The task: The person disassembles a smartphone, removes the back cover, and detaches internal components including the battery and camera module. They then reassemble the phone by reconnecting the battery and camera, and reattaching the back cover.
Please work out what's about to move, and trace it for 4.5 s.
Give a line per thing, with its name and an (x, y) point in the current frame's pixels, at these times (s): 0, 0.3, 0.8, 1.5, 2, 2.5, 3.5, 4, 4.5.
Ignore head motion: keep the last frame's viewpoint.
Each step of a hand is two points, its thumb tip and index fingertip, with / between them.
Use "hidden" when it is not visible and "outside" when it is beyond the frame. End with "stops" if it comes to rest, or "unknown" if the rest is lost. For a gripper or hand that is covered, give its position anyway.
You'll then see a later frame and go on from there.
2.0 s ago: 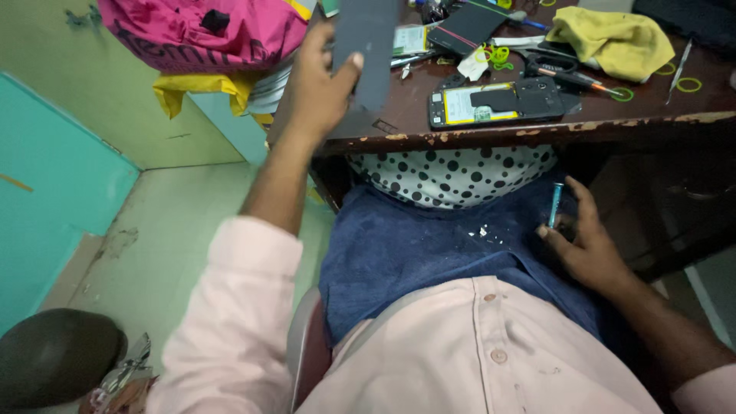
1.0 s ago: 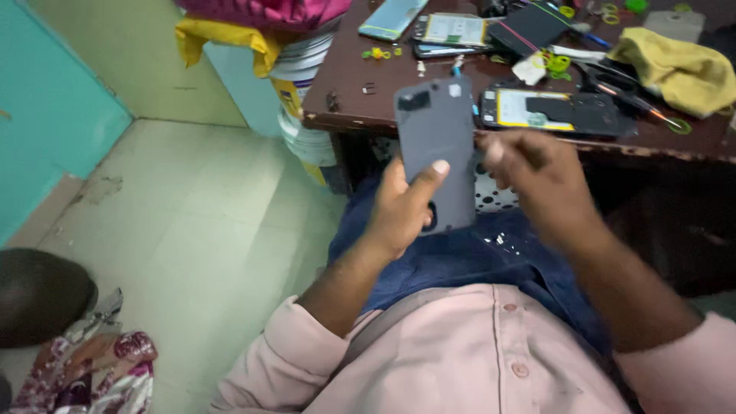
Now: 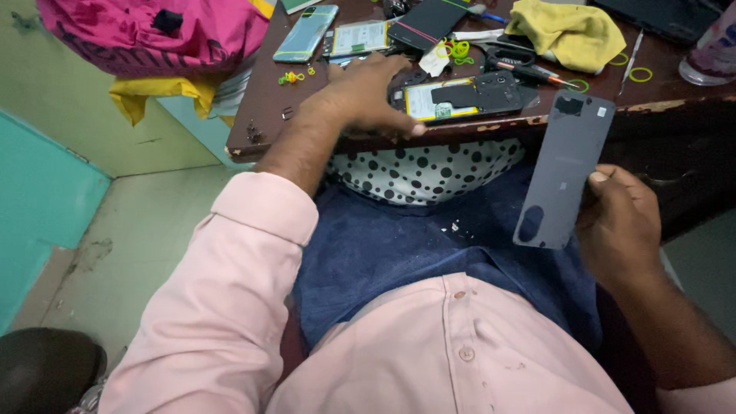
grey phone back cover: (565, 170) (546, 172) (359, 106) (307, 123) stops
opened smartphone with yellow-edged battery: (462, 99) (462, 99) (462, 99) (436, 99) (461, 63) (397, 218) (344, 213) (348, 215) (350, 217)
small SIM card tray: (324, 129) (320, 130) (314, 132) (328, 164) (340, 191) (377, 227) (410, 241) (428, 248) (424, 252)
left hand: (415, 137)/(410, 68) (359, 145)/(360, 96) (330, 139)/(329, 129) (305, 161)/(312, 150) (365, 199)/(377, 202) (404, 229)/(417, 231) (365, 232)/(335, 203) (376, 239)/(345, 204) (379, 241)/(341, 197)
right hand: (598, 177)/(572, 176) (587, 174)/(568, 179) (403, 86)/(410, 57) (457, 137)/(449, 47) (480, 104)/(487, 15) (435, 222)/(411, 231) (456, 227)/(441, 221) (436, 249)/(441, 218) (431, 263)/(455, 244)

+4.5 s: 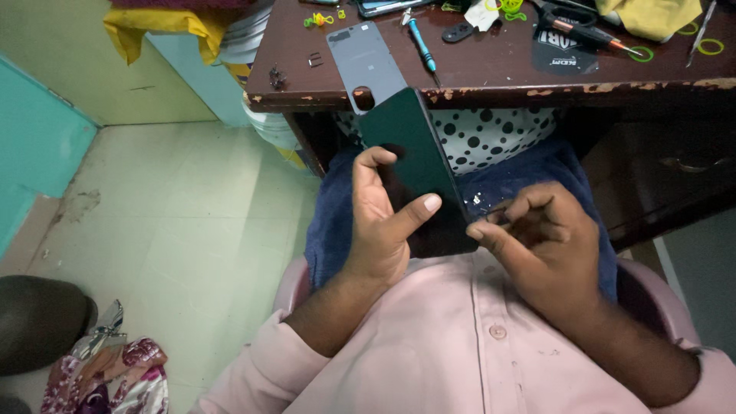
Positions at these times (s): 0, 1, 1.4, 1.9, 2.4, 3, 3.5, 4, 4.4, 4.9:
opened smartphone with yellow-edged battery: (416, 173) (462, 226) (453, 206) (448, 210) (471, 272) (469, 228) (416, 169) (433, 169) (477, 220) (483, 225)
small SIM card tray: (492, 215) hidden hidden hidden hidden hidden (509, 213) hidden hidden hidden
left hand: (434, 203)/(394, 154) (468, 246)/(438, 157) (468, 234)/(412, 126) (458, 224)/(418, 144) (478, 286)/(491, 197) (459, 247)/(469, 156) (447, 191)/(377, 113) (450, 196)/(359, 124) (489, 232)/(487, 200) (474, 230)/(484, 213)
right hand: (481, 231)/(511, 213) (493, 250)/(478, 236) (503, 236)/(482, 221) (492, 234)/(467, 211) (507, 290)/(495, 193) (495, 242)/(515, 188) (520, 219)/(538, 192) (492, 213)/(494, 197) (510, 231)/(518, 206) (502, 226)/(512, 213)

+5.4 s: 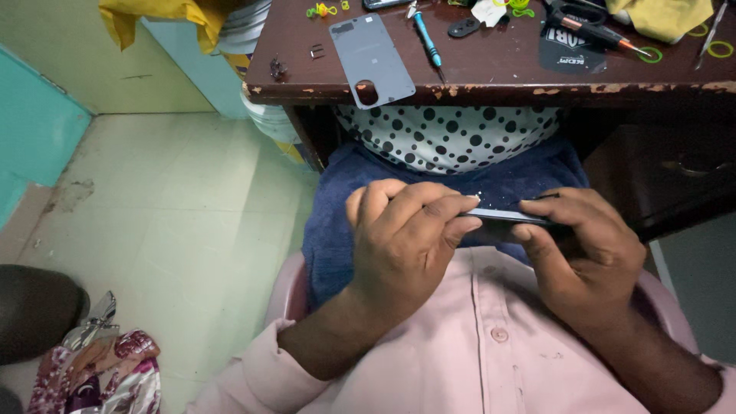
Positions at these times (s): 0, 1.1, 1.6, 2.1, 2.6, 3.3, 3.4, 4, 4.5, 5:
opened smartphone with yellow-edged battery: (481, 219) (442, 187) (430, 179) (423, 179) (417, 178) (419, 178) (416, 178) (417, 182) (425, 185) (460, 195)
small SIM card tray: hidden hidden (523, 201) (511, 206) (500, 205) hidden hidden hidden hidden hidden
left hand: (482, 222)/(470, 198) (442, 194)/(434, 155) (437, 188)/(415, 149) (440, 191)/(409, 144) (441, 194)/(408, 148) (423, 187)/(414, 161) (422, 187)/(413, 161) (426, 188)/(415, 166) (436, 197)/(415, 156) (456, 211)/(424, 158)
right hand: (516, 226)/(533, 205) (518, 202)/(517, 192) (524, 210)/(546, 193) (512, 215)/(531, 203) (501, 221)/(518, 205) (472, 241)/(502, 209) (473, 241)/(498, 212) (475, 240)/(492, 222) (469, 218)/(473, 190) (489, 202)/(492, 186)

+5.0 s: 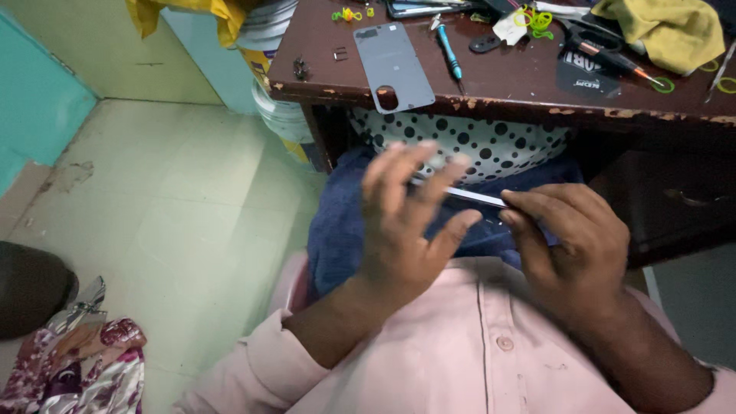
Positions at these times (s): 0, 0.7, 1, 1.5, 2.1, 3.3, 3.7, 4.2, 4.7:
opened smartphone with yellow-edged battery: (477, 202) (489, 222) (492, 221) (495, 220) (498, 214) (373, 152) (381, 170) (396, 171) (446, 194)
black oval camera lens cover: (484, 44) (484, 44) (484, 44) (484, 44) (484, 44) (484, 44) (480, 45) (495, 68) (536, 203)
left hand: (474, 217)/(449, 163) (484, 227)/(486, 210) (480, 225)/(482, 208) (482, 221)/(478, 199) (464, 211)/(447, 194) (338, 150)/(367, 131) (331, 146)/(380, 138) (369, 160)/(403, 148) (448, 207)/(441, 162)
right hand: (505, 211)/(510, 196) (499, 230)/(516, 210) (513, 226)/(527, 211) (515, 227)/(535, 206) (541, 217)/(550, 206) (495, 96)/(501, 65) (499, 50)/(482, 27) (505, 87)/(527, 83) (557, 216)/(546, 206)

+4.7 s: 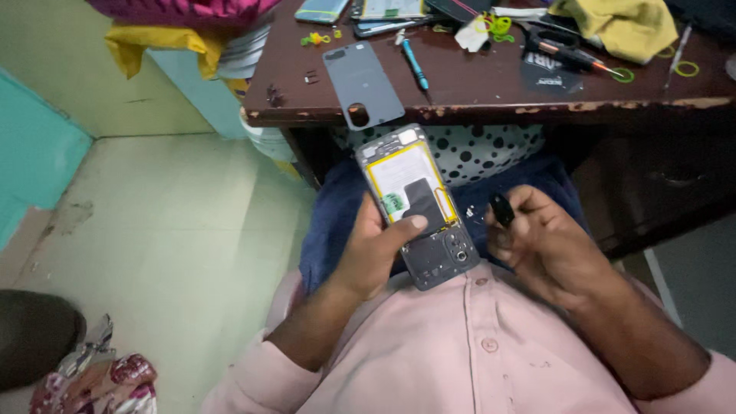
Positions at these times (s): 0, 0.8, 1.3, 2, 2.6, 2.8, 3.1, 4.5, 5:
opened smartphone with yellow-edged battery: (417, 207) (413, 221) (411, 222) (409, 220) (415, 225) (415, 225) (469, 233) (464, 249) (457, 232)
black oval camera lens cover: (501, 209) (491, 223) (468, 227) (466, 226) (474, 231) (475, 230) (514, 206) (469, 224) (457, 207)
left hand: (420, 220)/(411, 176) (394, 258)/(405, 157) (387, 261)/(401, 161) (388, 260)/(402, 161) (391, 266)/(408, 167) (389, 262)/(409, 171) (391, 229)/(437, 200) (468, 233)/(458, 216) (452, 220)/(442, 210)
right hand: (524, 220)/(514, 211) (497, 245)/(512, 221) (476, 248)/(480, 224) (483, 240)/(484, 222) (487, 228)/(469, 227) (489, 224)/(467, 226) (529, 195)/(520, 189) (487, 231)/(477, 222) (481, 234)/(474, 203)

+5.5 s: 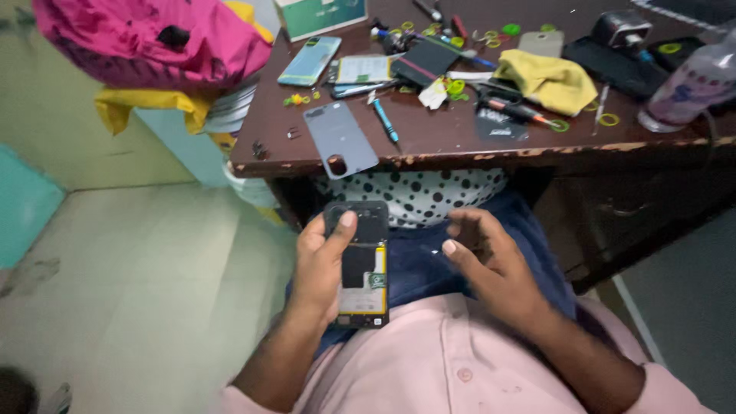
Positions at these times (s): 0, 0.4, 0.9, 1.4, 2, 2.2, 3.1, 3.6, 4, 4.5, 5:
grey phone back cover: (340, 139) (340, 139) (340, 139) (340, 139) (329, 139) (320, 144) (471, 270) (513, 60) (529, 57) hidden hidden
opened smartphone with yellow-edged battery: (360, 265) (368, 264) (376, 245) (450, 172) (435, 144) (441, 140) stops
black oval camera lens cover: (339, 219) (334, 218) (325, 210) (380, 149) (388, 126) (406, 126) stops
left hand: (349, 215)/(362, 214) (335, 215)/(353, 217) (346, 207)/(361, 203) (347, 204)/(361, 203) (327, 170)/(332, 174) (318, 174)/(320, 174) (413, 227)/(423, 228) (414, 150)/(408, 119) (439, 182)/(452, 109) (486, 293)/(481, 180) (487, 299)/(479, 188)
right hand: (450, 248)/(449, 221) (441, 246)/(443, 226) (417, 293)/(407, 258) (475, 208)/(465, 190) (490, 157)/(483, 166) (504, 165)/(491, 177) (514, 239)/(451, 284) (517, 113)/(548, 55) (501, 66)/(527, 39) (442, 73)/(452, 39) (454, 96)/(454, 55)

